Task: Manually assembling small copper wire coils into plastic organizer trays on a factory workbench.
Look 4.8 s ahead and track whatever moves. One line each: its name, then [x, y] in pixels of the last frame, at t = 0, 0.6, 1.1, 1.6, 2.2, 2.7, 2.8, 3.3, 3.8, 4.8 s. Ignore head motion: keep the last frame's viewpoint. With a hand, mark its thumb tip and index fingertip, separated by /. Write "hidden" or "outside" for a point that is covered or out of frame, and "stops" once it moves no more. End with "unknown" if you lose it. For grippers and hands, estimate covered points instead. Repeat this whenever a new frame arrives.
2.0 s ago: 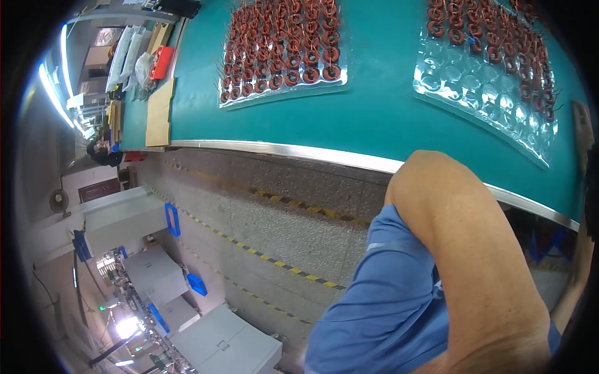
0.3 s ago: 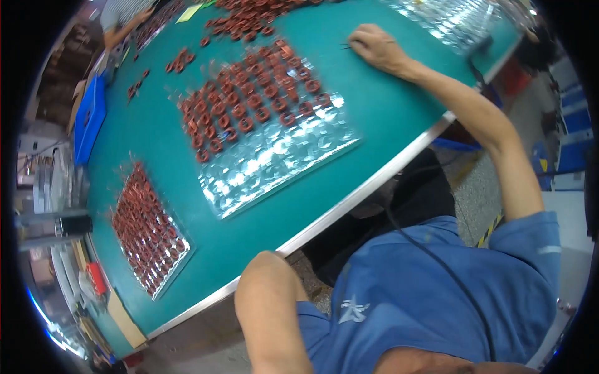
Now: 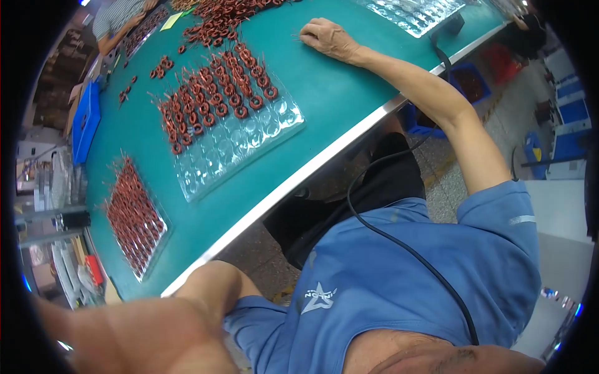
copper wire ring coil: [307, 37] [337, 31] [304, 123] [308, 144] [316, 162] [308, 160] [299, 163] [302, 170] [302, 173] [317, 160]
right hand: [303, 38]/[304, 35] [332, 24]/[328, 33] [320, 125]/[303, 119] [315, 129]/[311, 130] [332, 150]/[333, 142] [328, 154]/[327, 149] [323, 154]/[322, 150] [320, 145]/[313, 153] [322, 165]/[317, 162] [328, 134]/[334, 143]

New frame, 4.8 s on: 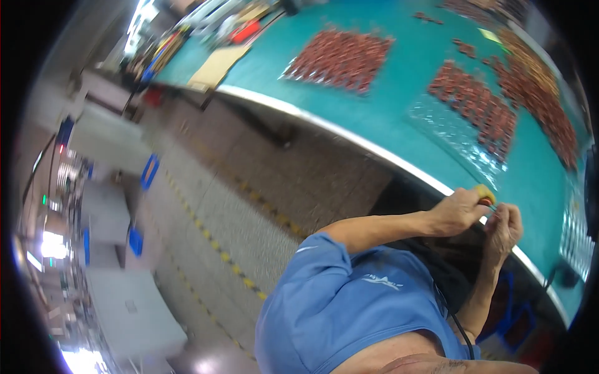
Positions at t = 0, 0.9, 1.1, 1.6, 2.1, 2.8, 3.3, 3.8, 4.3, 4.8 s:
copper wire ring coil: [485, 203] [471, 194] [472, 190] [483, 172] [488, 166] [491, 166] [474, 152] [469, 130] stops
left hand: [488, 209]/[490, 200] [476, 195]/[477, 186] [477, 191]/[479, 183] [487, 175]/[491, 172] [484, 180]/[490, 164] [491, 168]/[494, 161] [465, 155]/[466, 145] [430, 156]/[438, 139] [420, 172]/[424, 159] [441, 150]/[442, 132]
right hand: [503, 203]/[497, 210] [486, 194]/[482, 196] [490, 185]/[486, 183] [510, 181]/[503, 179] [503, 169]/[493, 182] [502, 171]/[496, 181] [486, 152]/[484, 151] [505, 111]/[508, 106] [518, 108]/[523, 103] [532, 116]/[533, 123]

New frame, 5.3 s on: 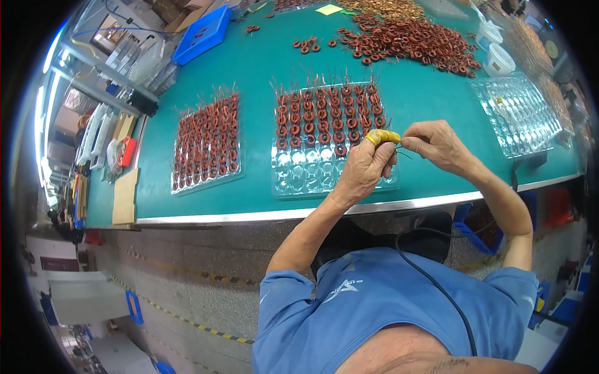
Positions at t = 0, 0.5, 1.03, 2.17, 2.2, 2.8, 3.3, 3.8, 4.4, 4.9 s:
copper wire ring coil: [386, 147] [376, 158] [368, 150] [375, 146] [381, 146] [366, 160] [359, 158] [373, 161] [375, 167] [363, 167]
left hand: [393, 146]/[397, 142] [378, 154]/[388, 150] [375, 153]/[375, 141] [374, 150]/[372, 134] [374, 150]/[374, 134] [358, 149]/[365, 157] [356, 153]/[363, 151] [378, 171]/[377, 154] [375, 166]/[380, 152] [361, 165]/[368, 159]
right hand: [405, 142]/[406, 142] [403, 160]/[401, 152] [394, 160]/[391, 155] [390, 148]/[388, 150] [390, 149]/[388, 149] [376, 149]/[376, 153] [380, 154]/[385, 152] [390, 158]/[387, 165] [391, 160]/[390, 162] [375, 158]/[376, 159]

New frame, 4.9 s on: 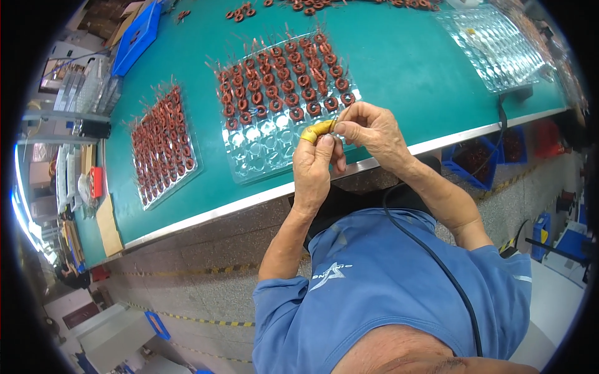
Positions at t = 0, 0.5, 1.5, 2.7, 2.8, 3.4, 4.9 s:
copper wire ring coil: [328, 137] [246, 144] [278, 121] stops
copper wire ring coil: hidden hidden hidden outside outside [337, 131] [314, 125]
left hand: [326, 135]/[332, 125] [254, 140]/[249, 135] [275, 138]/[265, 129] [275, 137]/[270, 126] [271, 134]/[267, 123] [351, 135]/[345, 112] [320, 125]/[312, 103]
right hand: [340, 123]/[341, 123] [328, 17]/[327, 3] [323, 2]/outside outside outside [348, 107]/[348, 103] [336, 125]/[339, 123]

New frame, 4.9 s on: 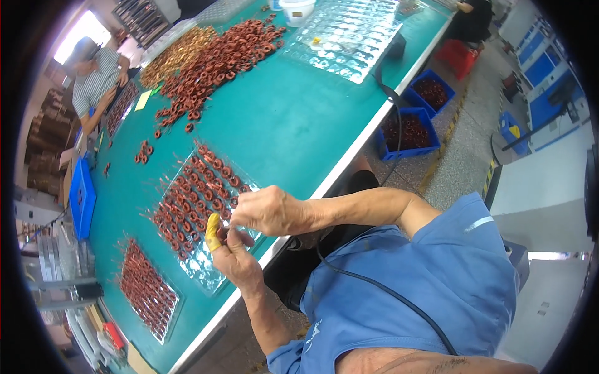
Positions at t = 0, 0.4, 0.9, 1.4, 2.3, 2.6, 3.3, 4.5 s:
copper wire ring coil: [224, 233] [242, 235] [240, 233] [250, 217] [254, 221] [245, 224] [241, 240] [257, 245]
left hand: [230, 228]/[216, 215] [230, 233]/[244, 225] [240, 230]/[239, 218] [256, 216]/[246, 204] [267, 218]/[258, 213] [248, 224]/[240, 209] [240, 236]/[239, 225] [254, 246]/[254, 236]
right hand: [235, 226]/[239, 220] [241, 230]/[240, 217] [246, 214]/[252, 214] [251, 202]/[260, 213] [263, 203]/[274, 207] [249, 213]/[258, 214] [243, 207]/[242, 216] [247, 228]/[255, 228]

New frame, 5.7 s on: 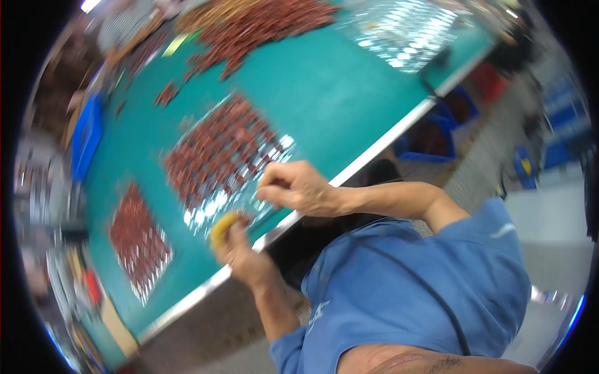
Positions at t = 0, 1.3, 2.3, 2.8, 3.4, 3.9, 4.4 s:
copper wire ring coil: [240, 222] [217, 235] [217, 237] [220, 237] [222, 233] [221, 233] [230, 215]
empty clear plastic tray: [398, 36] [381, 32] [376, 48] [403, 50] [414, 22] stops
left hand: [235, 222]/[234, 215] [221, 226]/[220, 223] [218, 227]/[216, 225] [222, 228]/[221, 225] [225, 226]/[224, 224] [225, 224]/[224, 222] [231, 208]/[228, 203]
right hand: [262, 196]/[267, 194] [412, 52]/[411, 46] [423, 45]/[417, 36] [446, 59]/[443, 57] [463, 29]/[461, 32] [469, 27]/[474, 30] [381, 58]/[372, 53]

